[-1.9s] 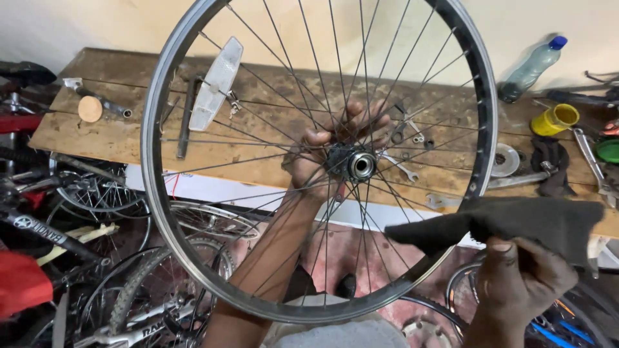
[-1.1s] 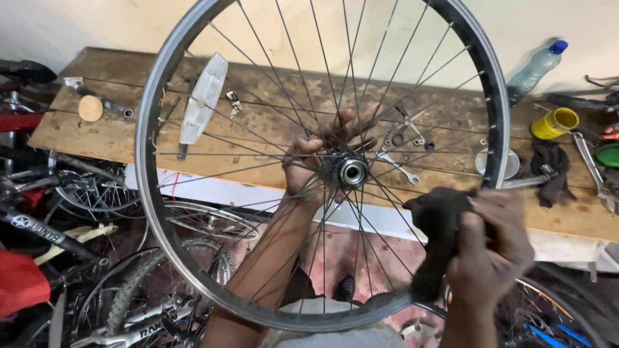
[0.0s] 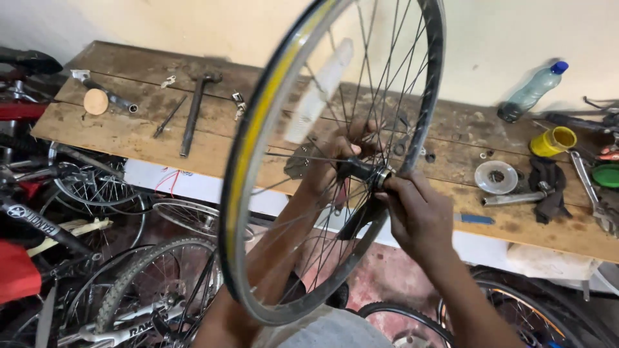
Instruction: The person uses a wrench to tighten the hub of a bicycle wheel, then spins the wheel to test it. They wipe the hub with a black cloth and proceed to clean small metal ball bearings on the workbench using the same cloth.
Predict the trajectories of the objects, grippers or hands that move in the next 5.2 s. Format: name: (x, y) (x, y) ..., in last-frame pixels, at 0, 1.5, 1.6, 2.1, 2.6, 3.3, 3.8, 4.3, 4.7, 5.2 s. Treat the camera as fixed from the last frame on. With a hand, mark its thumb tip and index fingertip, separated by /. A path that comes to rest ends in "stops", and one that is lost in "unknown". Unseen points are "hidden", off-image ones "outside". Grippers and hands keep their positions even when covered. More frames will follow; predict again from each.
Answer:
spoked bicycle wheel: (350, 166) (396, 157) (397, 159) (405, 165) (411, 143) (412, 129) (419, 147) (430, 150) (432, 153) (422, 153)
black cloth: (366, 215) (366, 189) (367, 190) (366, 198) (407, 186) (511, 246) (415, 219) (441, 195) (445, 198) (439, 216)
left hand: (356, 149)/(377, 132) (361, 99)/(378, 95) (360, 113)/(369, 85) (395, 131)/(386, 102) (396, 125)/(376, 119) (374, 104)/(359, 108) (390, 124)/(390, 140) (395, 136)/(393, 139) (383, 147)/(379, 152) (230, 144)/(232, 149)
right hand: (379, 191)/(383, 185) (391, 168)/(389, 171) (389, 169)/(387, 172) (390, 167)/(389, 170) (449, 174)/(438, 173) (557, 226)/(548, 241) (404, 182)/(420, 176) (414, 175)/(434, 181) (415, 180)/(436, 180) (426, 181)/(435, 184)

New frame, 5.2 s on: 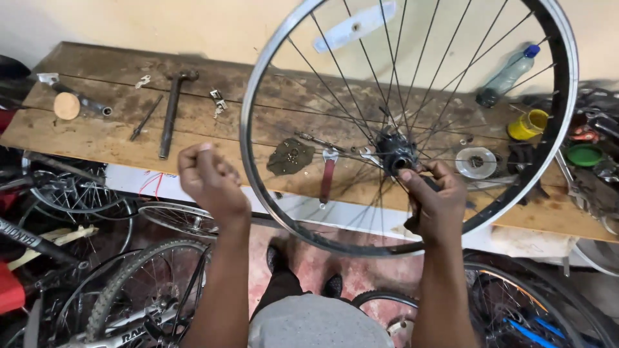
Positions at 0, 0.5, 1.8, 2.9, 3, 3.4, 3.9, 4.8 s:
spoked bicycle wheel: (399, 143) (348, 156) (322, 149) (324, 153) (327, 154) (347, 144) (346, 149) (359, 144)
black cloth: (418, 205) (386, 212) (397, 171) (361, 186) (356, 192) (366, 182) stops
left hand: (204, 144)/(207, 149) (334, 157)/(353, 151) (321, 152)/(320, 144) (326, 157)/(336, 135) (331, 156)/(340, 137) (340, 132)/(346, 135) (333, 119)/(356, 102) (352, 105)/(372, 115)
right hand: (403, 171)/(413, 174) (406, 168)/(386, 167) (408, 149)/(416, 141) (374, 173)/(365, 160) (371, 171)/(364, 163) (382, 160)/(370, 165) (389, 155)/(383, 166) (384, 158)/(376, 162)

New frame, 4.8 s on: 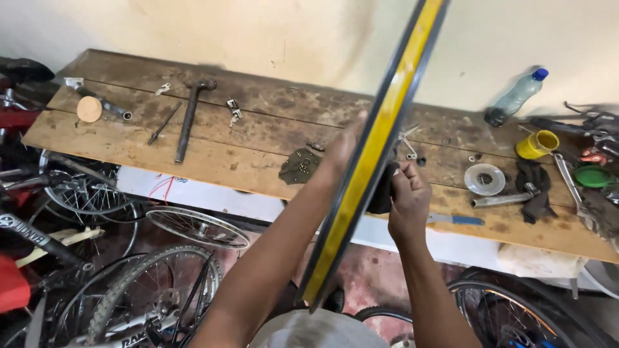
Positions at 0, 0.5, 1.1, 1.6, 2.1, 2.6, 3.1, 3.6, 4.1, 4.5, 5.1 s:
spoked bicycle wheel: (372, 155) (388, 160) (361, 147) (351, 149) (349, 146) (350, 151) (348, 148) (288, 122) (277, 99) (300, 45) (309, 26)
black cloth: (383, 189) (376, 194) (387, 182) (385, 183) (385, 178) (374, 182) (393, 179) (408, 183) (397, 161) (371, 161) (343, 160)
left hand: (367, 117)/(385, 127) (362, 120)/(377, 105) (374, 133)/(386, 109) (364, 137)/(381, 112) (358, 134)/(371, 110) (365, 149)/(380, 118) (360, 150)/(367, 112) (282, 127)/(292, 89) (276, 90)/(273, 83) (285, 49)/(280, 52) (304, 39)/(293, 40)
right hand: (398, 169)/(390, 173) (397, 173)/(394, 176) (398, 174)/(397, 157) (395, 171)/(393, 158) (386, 167)/(389, 152) (383, 169)/(386, 156) (410, 168)/(403, 152) (438, 152)/(425, 145) (444, 123)/(414, 148) (402, 125)/(387, 141) (369, 123)/(354, 137)

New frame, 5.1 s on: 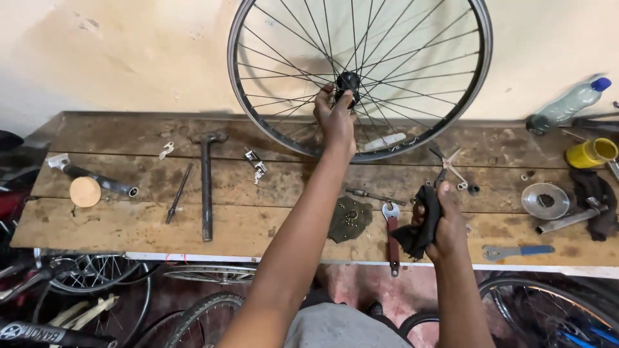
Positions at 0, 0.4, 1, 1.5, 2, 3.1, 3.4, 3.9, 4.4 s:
spoked bicycle wheel: (351, 72) (352, 72) (356, 96) stops
black cloth: (419, 226) (418, 232) (395, 233) (409, 240) (393, 253) (307, 221) (300, 223) (304, 226) (299, 226)
left hand: (349, 90)/(331, 87) (349, 97)/(336, 83) (372, 221)/(377, 217) (407, 253)/(398, 235) (361, 240)/(367, 241) (286, 225)/(281, 215) (277, 226)/(262, 214) (281, 225)/(282, 224) (272, 231)/(269, 230)
right hand: (445, 181)/(427, 197) (448, 189)/(425, 205) (420, 207)/(410, 204) (426, 222)/(415, 211) (414, 225)/(409, 223) (336, 205)/(345, 192) (368, 213)/(372, 207) (360, 212)/(361, 206) (360, 214)/(362, 212)

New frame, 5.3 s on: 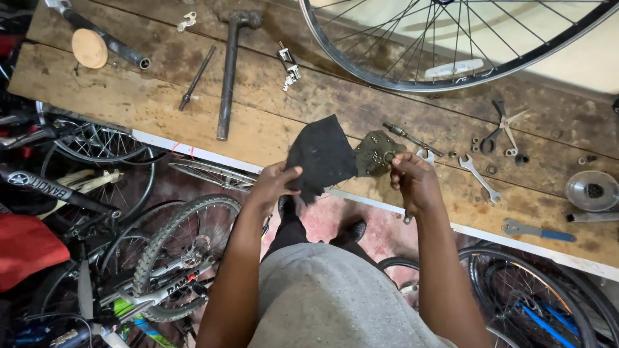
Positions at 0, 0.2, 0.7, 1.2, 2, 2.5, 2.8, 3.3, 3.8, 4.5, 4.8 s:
black cloth: (320, 157) (319, 157) (315, 170) (303, 178) (355, 167) (391, 183) (414, 190) (417, 190) (436, 180) (417, 176) (424, 177)
small metal ring: (389, 157) (379, 160) hidden hidden hidden hidden hidden hidden hidden (440, 161) (446, 162)
left hand: (301, 167)/(302, 165) (286, 163)/(297, 156) (311, 173)/(307, 159) (301, 166)/(304, 166) (350, 157)/(349, 150) (383, 181)/(393, 177) (400, 187)/(406, 185) (420, 182)/(428, 174) (434, 183)/(450, 177) (417, 169)/(430, 161) (416, 169)/(434, 153)
right hand: (394, 161)/(397, 159) (382, 164)/(386, 162) (332, 163)/(335, 159) (323, 176)/(320, 172) (386, 170)/(391, 160) (408, 171)/(409, 176) (447, 171)/(439, 168) (442, 184)/(435, 181) (462, 177)/(458, 182) (446, 168)/(444, 180) (449, 175)/(442, 186)

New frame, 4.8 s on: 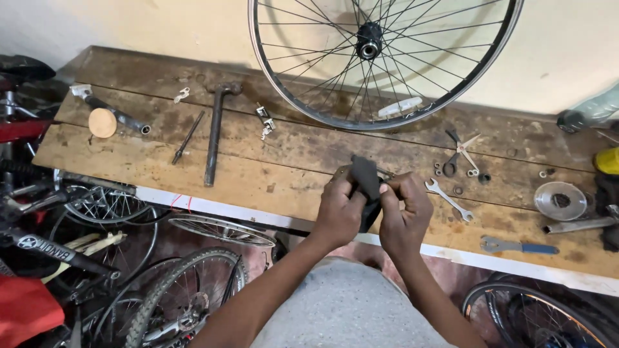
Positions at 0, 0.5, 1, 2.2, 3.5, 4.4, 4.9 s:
black cloth: (366, 188) (359, 201) (368, 186) (356, 167) (372, 181) (340, 175) (335, 178)
small metal ring: (381, 173) (389, 175) (398, 176) hidden hidden (305, 133) (302, 137)
left hand: (358, 182)/(371, 167) (366, 182)/(373, 175) (350, 189)/(347, 176) (372, 188)/(376, 199) (349, 156)/(359, 167) (304, 140)/(312, 139) (301, 146)/(309, 145)
right hand: (385, 183)/(382, 194) (381, 181)/(385, 194) (401, 180)/(395, 190) (383, 162)/(383, 170) (412, 152)/(386, 145) (360, 203)/(375, 161) (370, 204)/(371, 199)

